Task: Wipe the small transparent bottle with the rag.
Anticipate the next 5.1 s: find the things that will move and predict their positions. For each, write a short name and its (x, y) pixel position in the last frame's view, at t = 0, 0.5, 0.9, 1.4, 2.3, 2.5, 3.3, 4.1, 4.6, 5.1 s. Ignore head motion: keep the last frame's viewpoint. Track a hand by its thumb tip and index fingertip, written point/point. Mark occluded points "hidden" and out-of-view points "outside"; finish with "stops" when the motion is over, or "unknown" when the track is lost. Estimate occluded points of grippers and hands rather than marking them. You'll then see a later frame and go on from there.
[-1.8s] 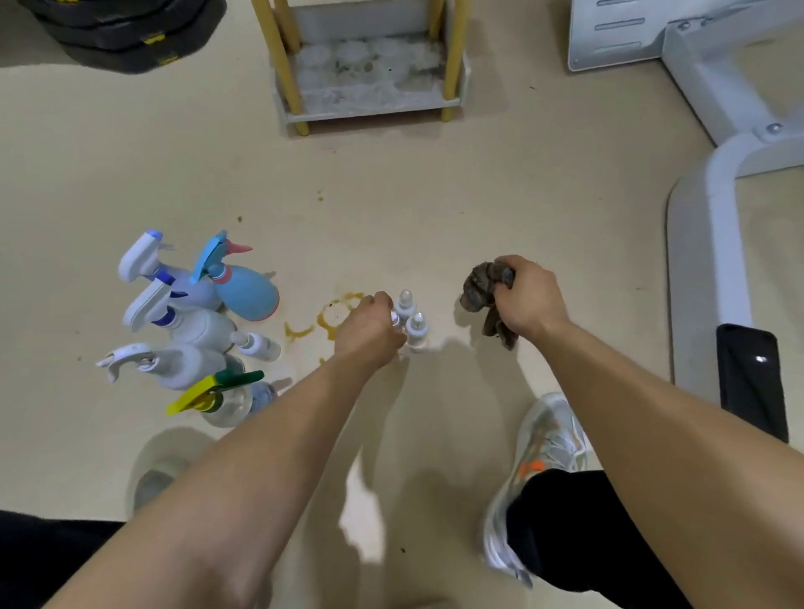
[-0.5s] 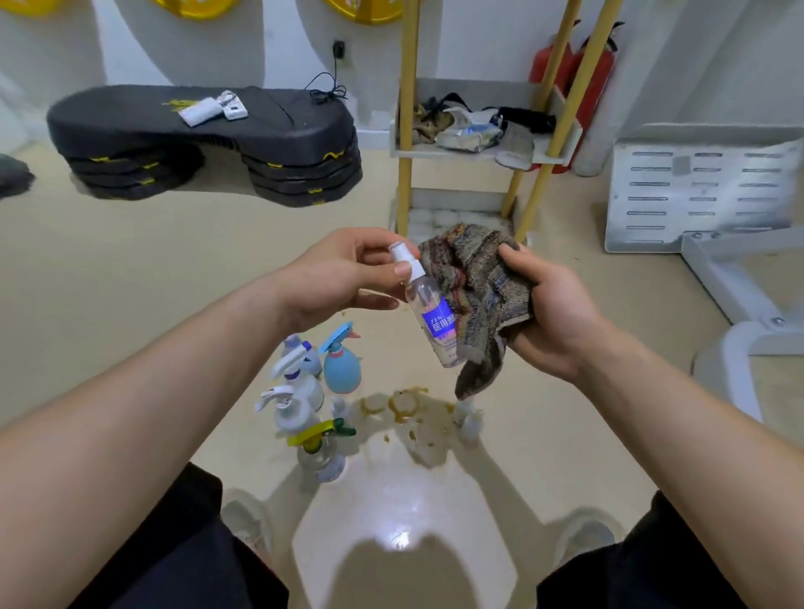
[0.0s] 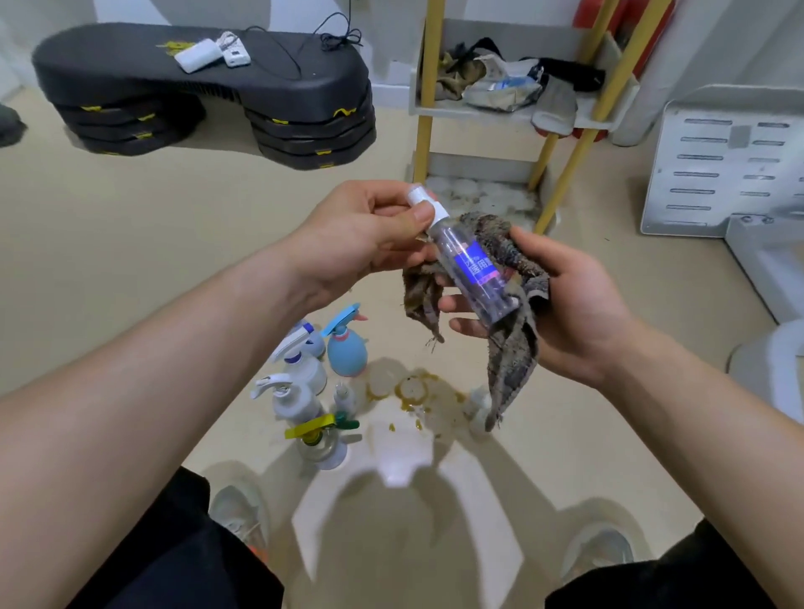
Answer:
striped knitted rag: (505, 308) (495, 311) (486, 300) (473, 322) (529, 251) (533, 246) (500, 243) (488, 237) (486, 252) (502, 259)
small transparent bottle with purple label: (467, 260) (449, 267) (446, 263) (475, 253) (484, 266) (482, 271) (496, 262) (463, 276) (454, 271) (470, 260)
left hand: (430, 213)/(437, 218) (429, 216)/(418, 238) (436, 214)/(426, 244) (470, 278)/(477, 233) (456, 243)/(481, 280) (455, 259)/(472, 303) (497, 284)/(498, 289) (430, 265)/(454, 300) (431, 255)/(451, 285) (461, 254)/(463, 263)
right hand: (502, 234)/(445, 253) (487, 246)/(441, 244) (447, 291)/(442, 243) (503, 246)/(449, 241) (547, 206)/(514, 194) (557, 198)/(520, 194) (518, 190)/(493, 233) (479, 193)/(482, 214) (496, 201)/(492, 226) (520, 197)/(508, 230)

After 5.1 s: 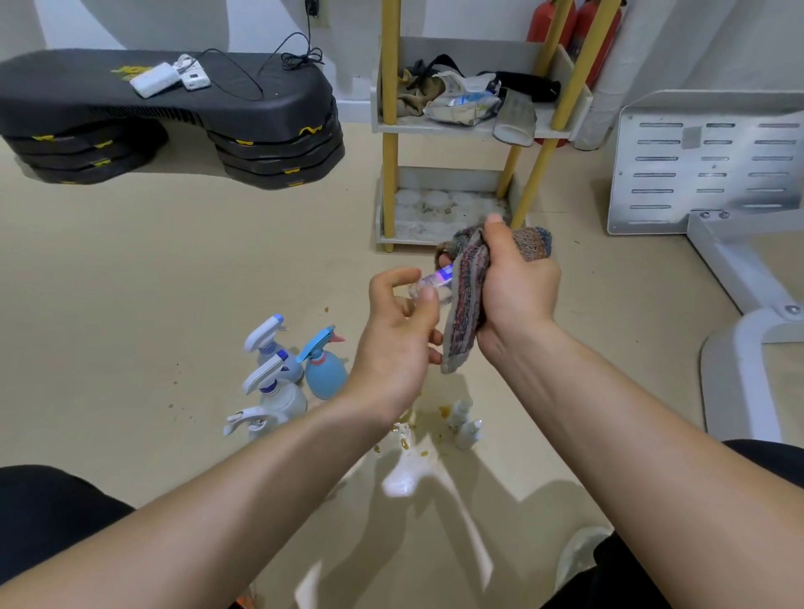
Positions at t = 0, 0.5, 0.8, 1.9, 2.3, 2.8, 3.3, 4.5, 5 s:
striped knitted rag: (469, 279) (459, 271) (467, 267) (421, 297) (432, 355) (434, 353) (440, 369) (460, 363) (442, 414)
small transparent bottle with purple label: (436, 283) (423, 300) (432, 301) (395, 291) (407, 295) (407, 301) (410, 312) (409, 322) (366, 360)
left hand: (425, 279)/(429, 287) (405, 273)/(428, 320) (421, 282)/(435, 332) (397, 266)/(402, 279) (415, 299)/(407, 304) (393, 301)/(398, 290) (386, 306)/(393, 292) (359, 309)/(371, 300) (358, 350)/(365, 336)
right hand: (481, 216)/(473, 249) (472, 206)/(470, 244) (478, 202)/(462, 241) (385, 321)/(398, 277) (417, 371)/(417, 355) (421, 371)/(423, 357) (433, 372)/(426, 366) (418, 321)/(423, 339) (409, 385)/(427, 395)

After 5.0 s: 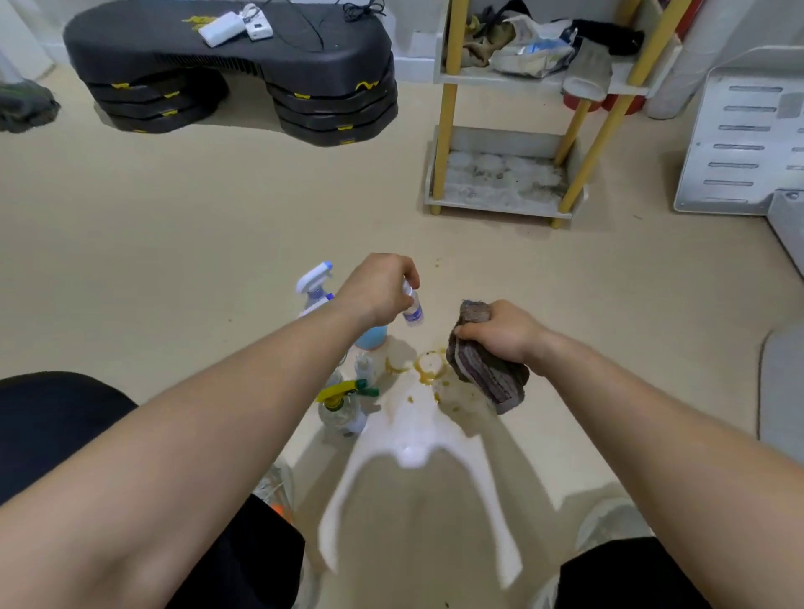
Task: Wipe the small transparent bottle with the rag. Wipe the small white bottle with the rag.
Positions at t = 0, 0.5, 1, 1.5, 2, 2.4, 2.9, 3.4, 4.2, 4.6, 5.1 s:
striped knitted rag: (484, 360) (442, 385) (448, 389) (542, 473) (569, 432) (588, 386) (582, 276) (519, 233) (481, 239) (470, 285) (494, 254)
small transparent bottle with purple label: (412, 305) (417, 336) (413, 334) stops
small white spray bottle: (503, 391) (503, 391) (503, 391) (503, 391) (513, 386) (511, 400) (502, 289) (469, 236) (465, 221) (521, 239) (466, 230)
left hand: (406, 294)/(413, 282) (405, 322)/(412, 318) (403, 322)/(406, 306) (492, 389)/(491, 374) (509, 378)/(506, 380) (515, 378)/(511, 374) (474, 213)/(486, 218) (431, 158)/(440, 168) (465, 179)/(452, 210) (479, 166)/(476, 185) (440, 181)/(434, 204)
right hand: (454, 329)/(470, 342) (435, 360)/(439, 372) (440, 360)/(445, 377) (524, 446)/(525, 459) (569, 420)/(571, 422) (584, 359)/(584, 377) (632, 231)/(574, 239) (540, 207)/(460, 202) (452, 264)/(479, 211) (514, 219)/(482, 253) (471, 286)/(490, 243)

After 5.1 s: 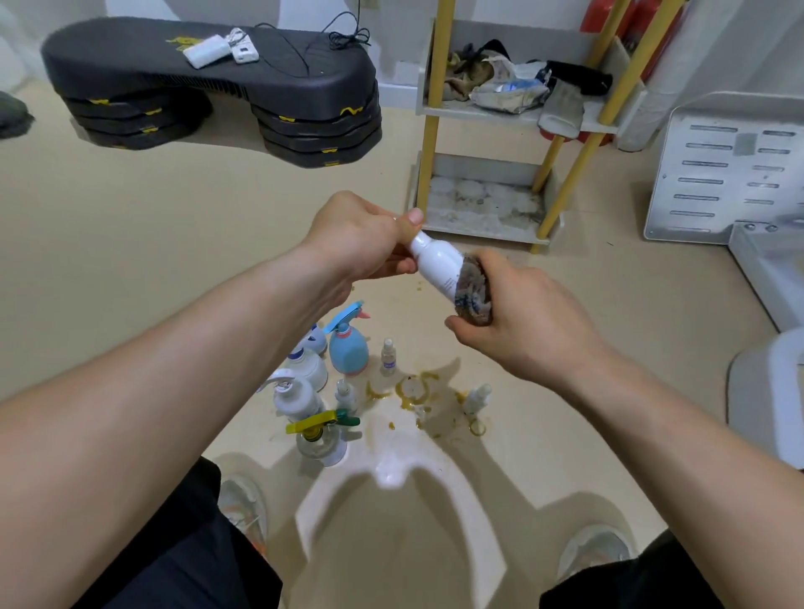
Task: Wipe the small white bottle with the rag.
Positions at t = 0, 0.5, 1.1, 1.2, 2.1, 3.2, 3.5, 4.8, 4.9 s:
striped knitted rag: (474, 290) (445, 314) (497, 285) (509, 285) (548, 237) (454, 264) (463, 311) (511, 281) (514, 279)
small white spray bottle: (446, 267) (471, 283) (500, 246) (507, 253) (524, 287) (434, 227) (452, 244) (498, 293) (503, 298)
left hand: (421, 218)/(415, 240) (444, 200)/(439, 196) (475, 287)/(481, 243) (481, 287)/(487, 246) (476, 284)/(508, 313) (457, 214)/(473, 248) (449, 230)/(473, 259) (511, 303)/(517, 253) (511, 311)/(511, 278)
right hand: (451, 322)/(470, 279) (468, 248)/(436, 280) (515, 223)/(494, 236) (531, 206)/(508, 226) (606, 162)/(563, 211) (425, 274)/(460, 199) (451, 248)/(441, 259) (495, 220)/(512, 219) (496, 223)/(515, 224)

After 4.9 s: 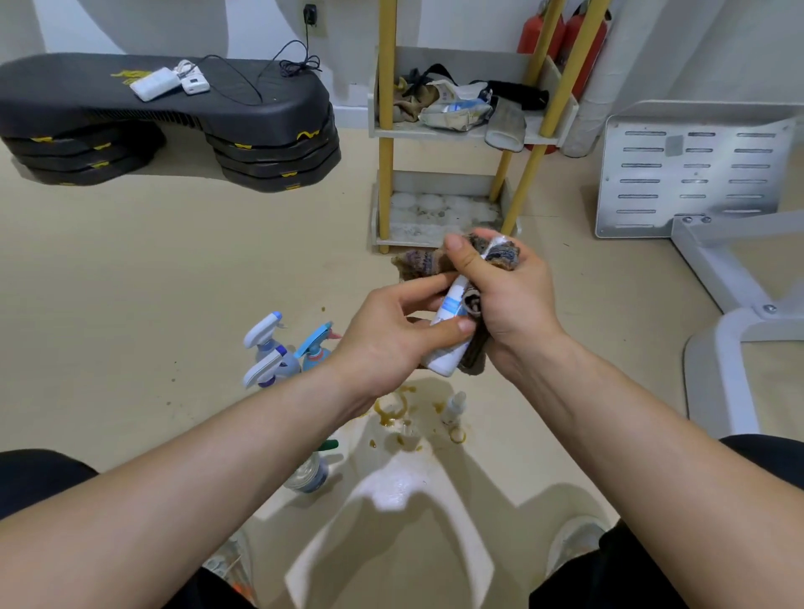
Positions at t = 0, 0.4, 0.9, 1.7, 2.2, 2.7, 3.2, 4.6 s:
striped knitted rag: (467, 291) (484, 256) (463, 312) (465, 273) (428, 319) (478, 379) (429, 363) (415, 358)
small white spray bottle: (457, 311) (472, 321) (442, 317) (400, 251) (380, 247) (434, 278) (397, 287) (369, 349)
left hand: (467, 322)/(464, 291) (466, 294)/(489, 312) (459, 316)/(444, 293) (391, 236)/(424, 246) (388, 238)/(399, 239) (450, 301)/(431, 259) (419, 295)/(394, 285) (351, 331)/(357, 330)
right hand: (444, 241)/(464, 240) (502, 182)/(482, 220) (466, 234)/(473, 256) (515, 205)/(438, 225) (422, 273)/(422, 234) (445, 276)/(418, 320) (445, 269)/(428, 310) (417, 317)/(413, 335)

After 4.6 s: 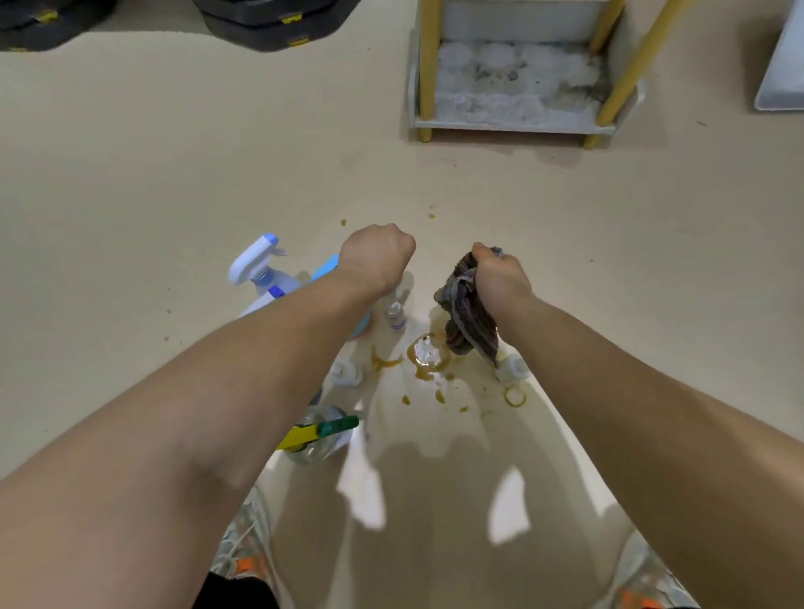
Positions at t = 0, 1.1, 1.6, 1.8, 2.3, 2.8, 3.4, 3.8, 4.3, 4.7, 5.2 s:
striped knitted rag: (467, 308) (641, 401) (603, 396) (613, 353) hidden (774, 118) (617, 102) (643, 217) (626, 282) (550, 352) (511, 217)
small white spray bottle: (511, 368) (511, 368) (515, 367) (529, 344) (676, 241) (692, 451) (585, 224) (616, 201) (614, 240) (505, 150) (387, 128)
left hand: (376, 261)/(384, 261) (513, 388)/(513, 340) (524, 378)/(514, 361) (540, 359)/(528, 334) unknown
right hand: (474, 246)/(467, 273) (659, 331)/(642, 354) (620, 333)/(611, 364) (646, 289)/(611, 309) unknown

